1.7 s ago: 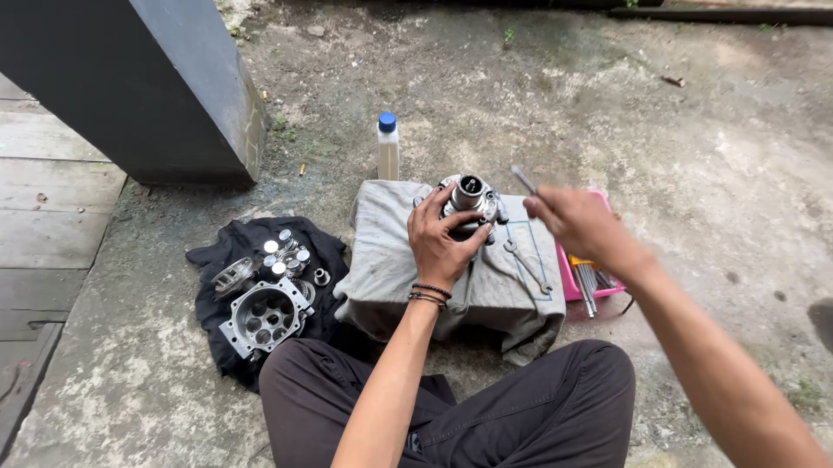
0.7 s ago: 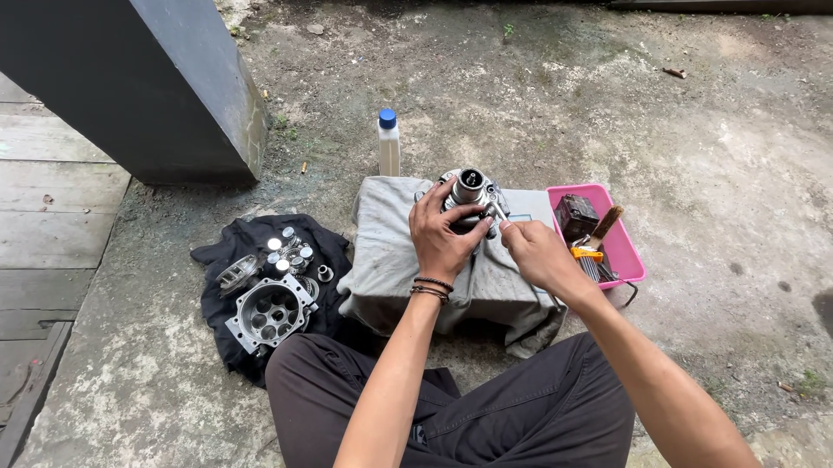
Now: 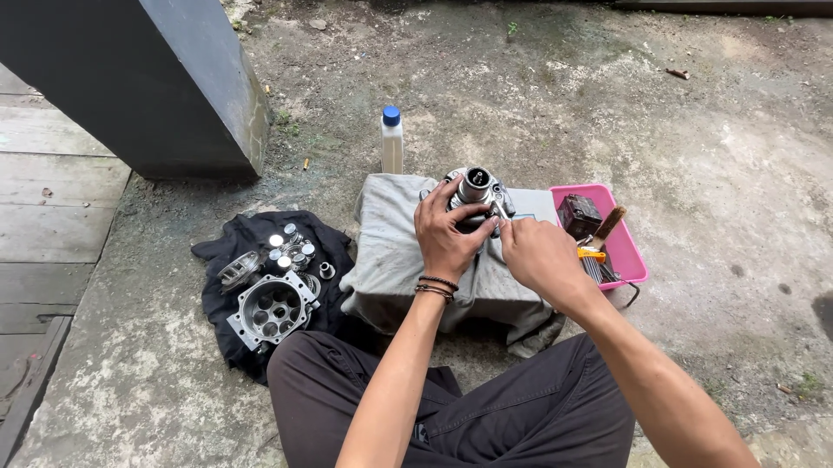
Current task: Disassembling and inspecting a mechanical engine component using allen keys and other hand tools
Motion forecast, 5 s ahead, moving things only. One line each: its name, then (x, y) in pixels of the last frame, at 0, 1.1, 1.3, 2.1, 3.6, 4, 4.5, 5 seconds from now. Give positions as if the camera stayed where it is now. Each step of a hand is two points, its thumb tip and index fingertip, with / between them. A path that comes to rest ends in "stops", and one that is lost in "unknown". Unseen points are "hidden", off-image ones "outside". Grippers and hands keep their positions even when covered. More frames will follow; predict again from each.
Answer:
long silver allen key: (509, 226) (520, 181) (510, 171) (510, 165) (546, 218) (540, 218) (525, 226) (514, 235)
right hand: (502, 224)/(514, 253) (527, 176)/(532, 170) (518, 153)/(518, 144) (513, 146)/(517, 142) (549, 221)/(545, 235) (546, 228)/(540, 238) (532, 235)/(529, 241) (514, 240)/(510, 253)

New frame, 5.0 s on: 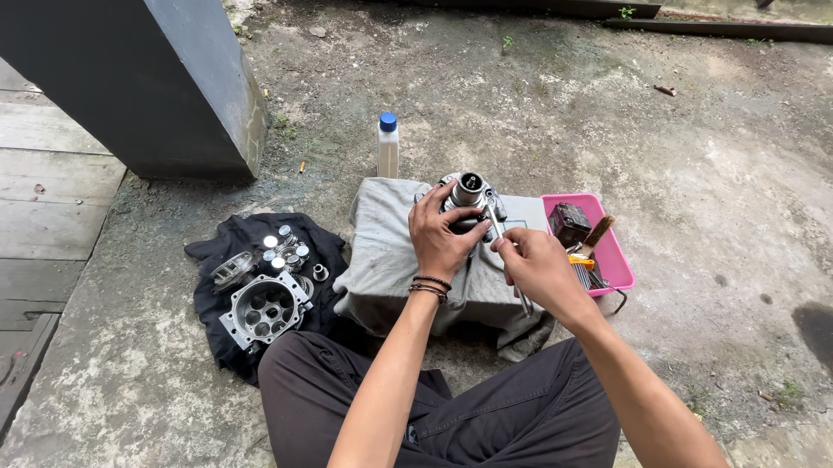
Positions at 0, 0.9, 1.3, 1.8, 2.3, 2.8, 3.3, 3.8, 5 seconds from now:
long silver allen key: (501, 241) (518, 190) (482, 165) (533, 164) (526, 230) (515, 231) (511, 233) (501, 179) (532, 222)
right hand: (502, 245)/(497, 258) (527, 194)/(528, 188) (484, 164)/(470, 156) (531, 176)/(540, 177) (526, 242)/(523, 239) (520, 242)/(516, 243) (513, 242)/(515, 245) (514, 169)/(506, 157) (538, 237)/(538, 232)

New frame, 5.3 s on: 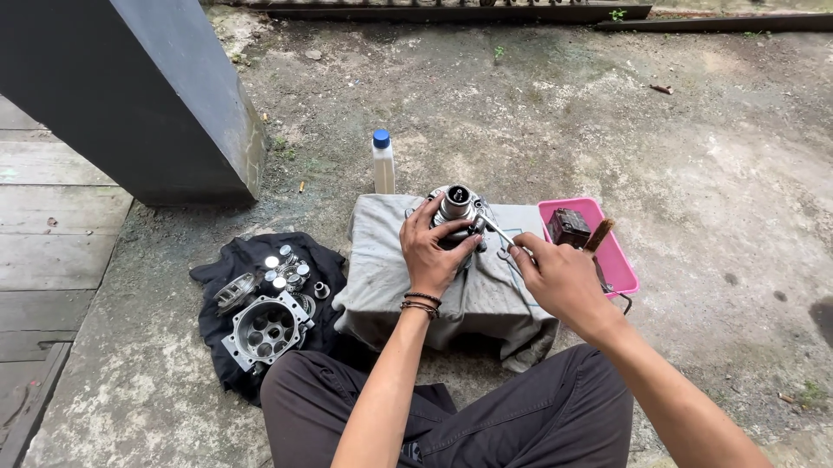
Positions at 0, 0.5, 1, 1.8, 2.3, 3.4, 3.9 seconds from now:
long silver allen key: (512, 242) (509, 239) (499, 247) (496, 253) (501, 255) (471, 169) (520, 204)
left hand: (483, 238)/(471, 222) (484, 237)/(472, 222) (485, 240)/(472, 223) (475, 217)/(489, 227) (475, 220)/(488, 224) (481, 219)/(480, 212) (479, 208)/(483, 198)
right hand: (517, 252)/(513, 250) (514, 249)/(512, 246) (502, 260)/(503, 255) (495, 260)/(500, 257) (504, 268)/(502, 262) (471, 176)/(462, 153) (532, 213)/(536, 207)

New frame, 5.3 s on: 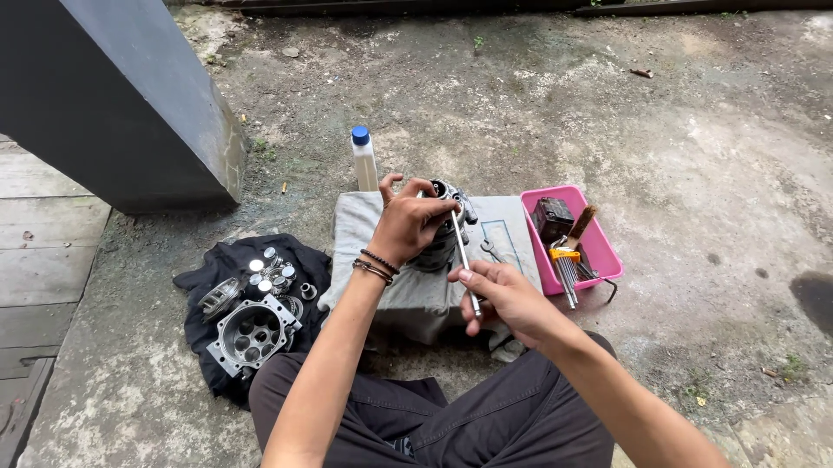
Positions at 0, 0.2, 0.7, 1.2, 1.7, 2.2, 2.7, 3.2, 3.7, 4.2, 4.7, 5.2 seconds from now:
long silver allen key: (465, 260) (454, 260) (429, 263) (499, 201) (441, 169) (480, 156) (492, 230) (471, 258) (444, 259) (493, 195) (438, 170) (475, 169)
right hand: (464, 273)/(453, 278) (450, 276)/(438, 289) (420, 274)/(412, 289) (525, 202)/(525, 192) (432, 166)/(422, 139) (482, 150)/(485, 136) (518, 264)/(514, 255) (477, 295)/(474, 275) (431, 315)/(425, 292) (520, 202)/(523, 172) (434, 162)/(418, 132) (470, 154)/(473, 143)

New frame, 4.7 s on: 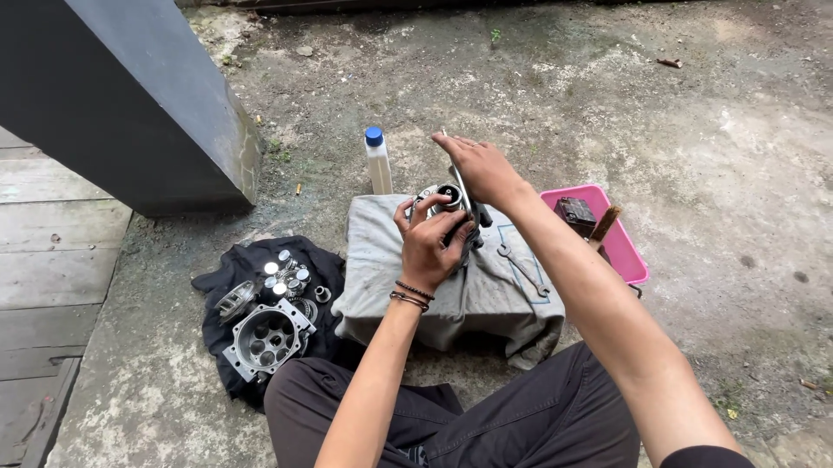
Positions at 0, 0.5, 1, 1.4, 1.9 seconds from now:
long silver allen key: (457, 173) (496, 171) (514, 212) (489, 259) (463, 265)
right hand: (453, 165)/(437, 134) (491, 156)/(494, 144) (542, 236)/(552, 246) (495, 299)/(488, 296) (451, 301)/(445, 310)

